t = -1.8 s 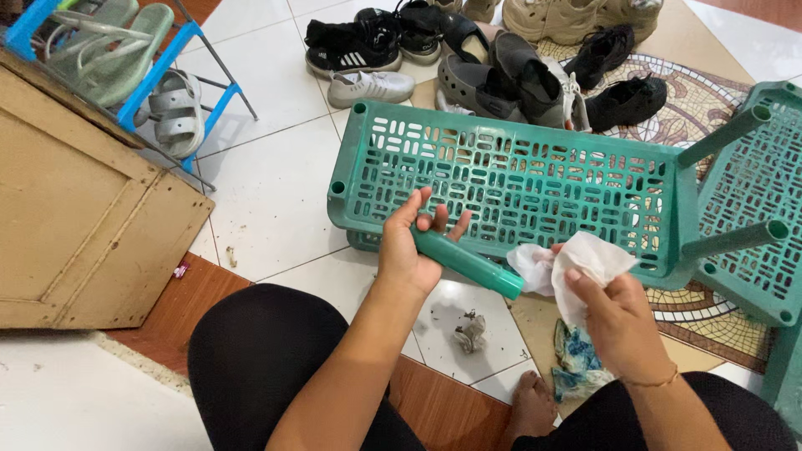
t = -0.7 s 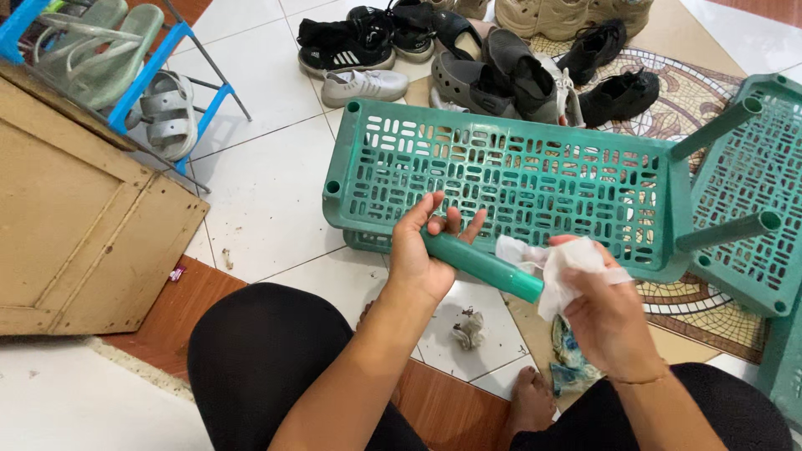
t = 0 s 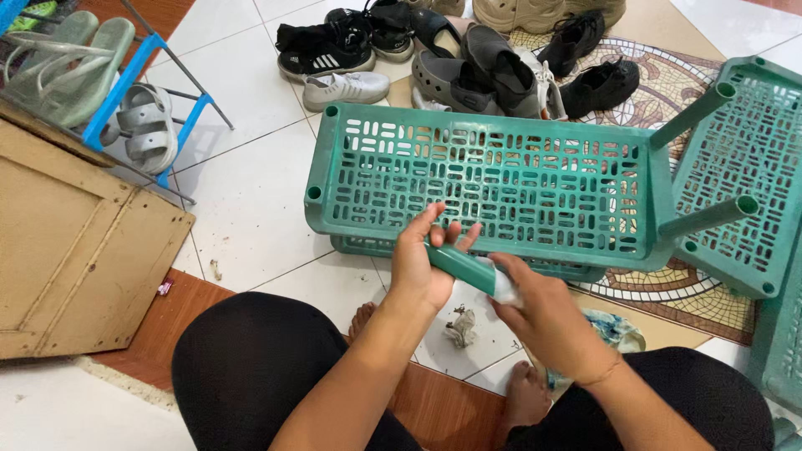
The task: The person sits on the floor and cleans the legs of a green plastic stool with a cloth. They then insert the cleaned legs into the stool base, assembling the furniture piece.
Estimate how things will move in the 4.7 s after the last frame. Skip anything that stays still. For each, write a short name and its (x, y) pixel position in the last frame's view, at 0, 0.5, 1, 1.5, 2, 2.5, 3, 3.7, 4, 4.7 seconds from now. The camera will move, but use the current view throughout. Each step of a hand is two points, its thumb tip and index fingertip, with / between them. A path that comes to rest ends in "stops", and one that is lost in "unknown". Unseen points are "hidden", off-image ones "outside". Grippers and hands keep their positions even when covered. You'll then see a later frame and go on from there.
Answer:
green plastic tube leg: (474, 271) (484, 276) (471, 276) (501, 329) (553, 267) (582, 283) (542, 244) (537, 259) (546, 245) (522, 240)
white wipe cloth: (505, 288) (543, 334) (481, 286) (518, 358) (570, 275) (663, 243) (553, 288) (690, 232) (544, 279) (636, 235)
left hand: (430, 207)/(439, 208) (431, 198)/(444, 204) (463, 225)/(474, 222) (507, 306)/(540, 261) (546, 314)/(536, 298) (566, 306)/(566, 325) (508, 266)/(498, 235) (506, 278)/(498, 246) (527, 295)/(498, 246) (499, 261)/(485, 231)
right hand: (491, 302)/(492, 258) (526, 323)/(527, 339) (490, 315)/(494, 272) (494, 351)/(486, 338) (547, 248)/(550, 242) (650, 210)/(637, 207) (527, 271)/(515, 255) (693, 208)/(658, 205) (524, 264)/(520, 250) (642, 207)/(609, 205)

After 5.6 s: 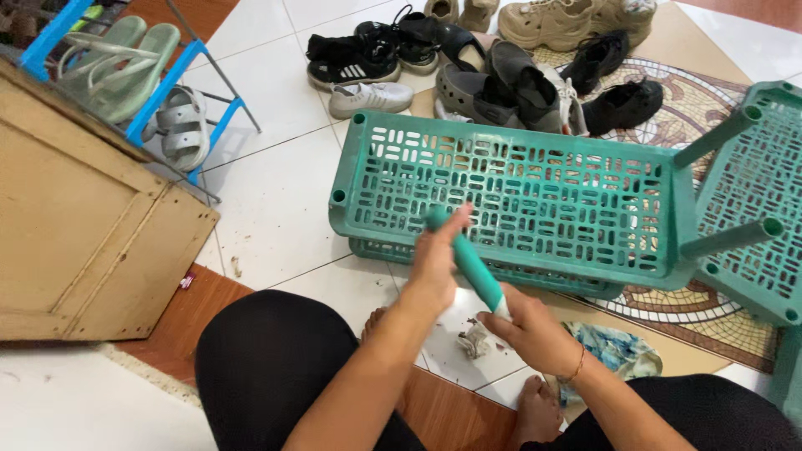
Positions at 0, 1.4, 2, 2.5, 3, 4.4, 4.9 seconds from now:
green plastic tube leg: (469, 261) (467, 245) (476, 255) (514, 235) (574, 243) (667, 350) (658, 351)
white wipe cloth: (503, 308) (583, 237) (629, 363) stops
green perforated plastic rack with legs: (511, 200) (511, 200) (511, 200) (511, 200) (530, 211) (520, 205) (584, 222)
left hand: (462, 212)/(466, 212) (439, 220)/(451, 231) (459, 230)/(464, 243) (410, 184)/(415, 201) (354, 189)/(359, 193) (410, 175)/(418, 162) (451, 177)/(451, 166)
right hand: (484, 320)/(483, 297) (571, 227)/(601, 225) (566, 218)/(589, 198) (505, 259)/(510, 244) (551, 255)/(553, 243) (638, 358)/(662, 361) (633, 346)/(640, 356)

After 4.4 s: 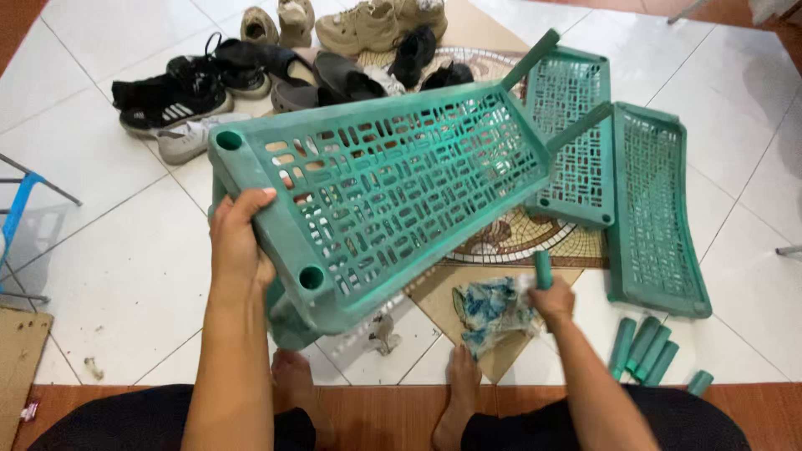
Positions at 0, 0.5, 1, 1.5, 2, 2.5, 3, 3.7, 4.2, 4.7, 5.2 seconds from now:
green plastic tube leg: (543, 273) (537, 277) (618, 243) (669, 240) (700, 272) (695, 278) (711, 280) (711, 295) (714, 294) (722, 300) (698, 293)
green perforated plastic rack with legs: (395, 194) (458, 197) (496, 244) (484, 273) (477, 277) (470, 273) (469, 268) (473, 270) (474, 268) (477, 272) (481, 272)
left hand: (267, 193)/(273, 176) (314, 185)/(311, 173) (419, 218)/(419, 201) (519, 270)/(506, 247) (594, 333)/(571, 294) (591, 337)/(567, 295) (594, 349)/(573, 314) (597, 354)/(579, 320) (597, 359)/(579, 317) (605, 362)/(590, 320) (610, 363)/(597, 311)
right hand: (526, 289)/(542, 284) (520, 280)/(526, 286) (609, 243)/(617, 231) (668, 288)/(670, 236) (687, 316)/(694, 237) (698, 328)/(713, 257) (729, 337)/(729, 272) (713, 345)/(738, 264) (720, 348)/(733, 286) (731, 360)/(780, 284) (713, 349)/(718, 270)

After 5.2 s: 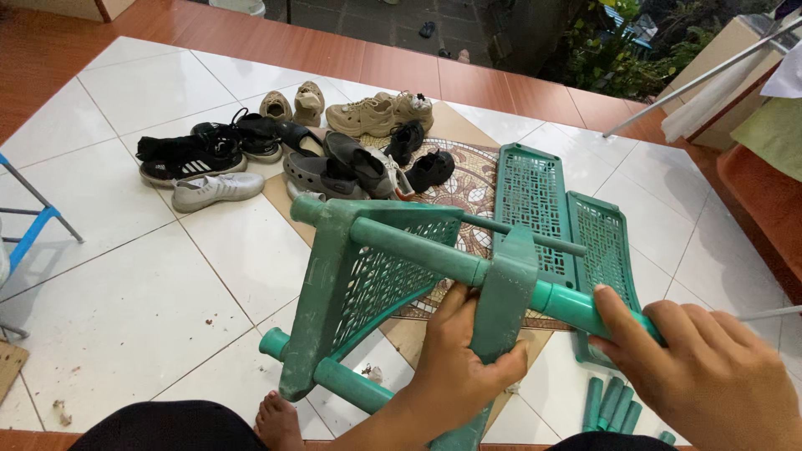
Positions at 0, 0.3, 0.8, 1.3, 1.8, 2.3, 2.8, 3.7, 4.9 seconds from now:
green plastic tube leg: (591, 313) (611, 325) (598, 315) (614, 335) (593, 319) (600, 323) (618, 343) (587, 325) (634, 332)
green perforated plastic rack with legs: (432, 294) (435, 298) (431, 297) (439, 300) (434, 295) (438, 295) (448, 302) (431, 299) (428, 300)
left hand: (520, 349)/(510, 311) (528, 359)/(515, 314) (530, 356)/(514, 315) (537, 369)/(526, 321) (532, 361)/(522, 318) (538, 362)/(524, 305) (547, 380)/(535, 308) (534, 370)/(501, 302) (532, 367)/(498, 302)
right hand: (606, 357)/(602, 294) (605, 348)/(597, 324) (637, 337)/(633, 295) (608, 370)/(617, 352) (613, 354)/(619, 292) (637, 335)/(644, 308) (610, 386)/(615, 369) (610, 323)/(629, 318) (578, 306)/(602, 313)

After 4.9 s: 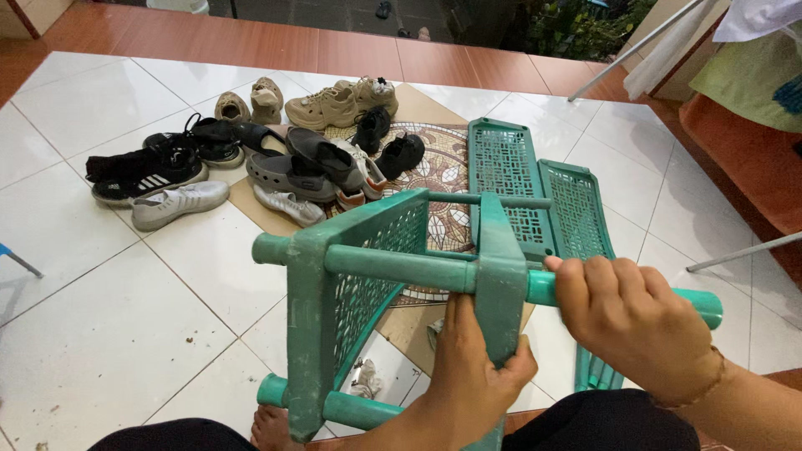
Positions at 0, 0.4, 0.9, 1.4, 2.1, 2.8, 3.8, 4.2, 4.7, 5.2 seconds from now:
green plastic tube leg: (623, 298) (633, 313) (578, 322) (594, 318) (479, 225) (264, 151) (222, 172) (202, 194) (194, 203) (193, 199)
green perforated plastic rack with legs: (414, 291) (414, 294) (424, 301) (418, 283) (406, 275) (400, 241) (387, 234) (379, 239) stops
left hand: (524, 346)/(485, 285) (526, 354)/(474, 269) (533, 374)/(482, 283) (498, 339)/(482, 299) (421, 275)/(410, 239) (247, 208)/(255, 190) (183, 230)/(205, 236) (190, 244)/(201, 246) (182, 252)/(201, 256) (303, 242)/(264, 223)
right hand: (565, 278)/(589, 283) (578, 308)/(586, 296) (552, 351)/(570, 349) (632, 222)/(624, 245) (469, 291)/(465, 297) (445, 280)/(441, 274) (422, 278)/(426, 266) (404, 281)/(410, 273) (396, 282)/(397, 274) (429, 274)/(415, 276)

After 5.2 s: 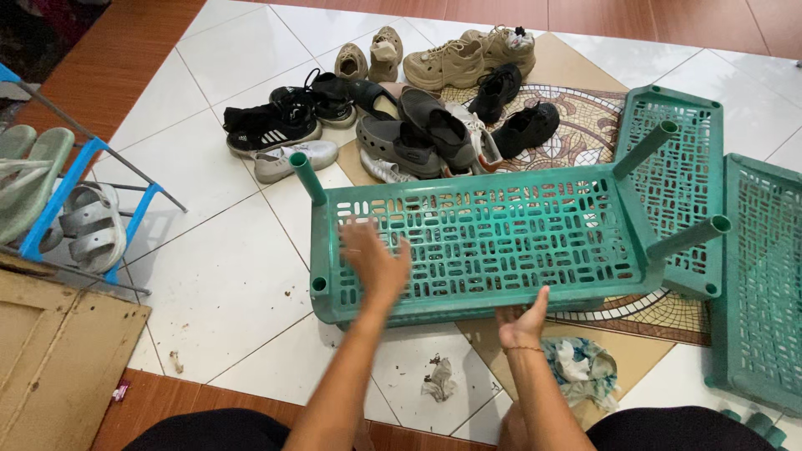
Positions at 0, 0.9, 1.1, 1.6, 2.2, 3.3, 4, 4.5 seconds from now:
green perforated plastic rack with legs: (482, 244) (464, 247) (448, 242) stops
green plastic tube leg: (740, 442) (740, 442) (740, 442) (740, 442) (740, 442) (695, 420) (625, 346) (555, 339)
left hand: (404, 240)/(368, 216) (479, 318)/(468, 274) (480, 320)/(471, 272) (503, 326)/(489, 271) (658, 404)/(660, 359) (567, 385)/(553, 348) (581, 366)/(571, 363) (562, 362)/(555, 367)
right hand: (541, 290)/(523, 287) (525, 298)/(517, 302) (537, 311)/(523, 313) (594, 352)/(567, 349) (719, 373)/(645, 333) (679, 401)/(692, 406) (625, 340)/(638, 335) (557, 323)/(563, 325)

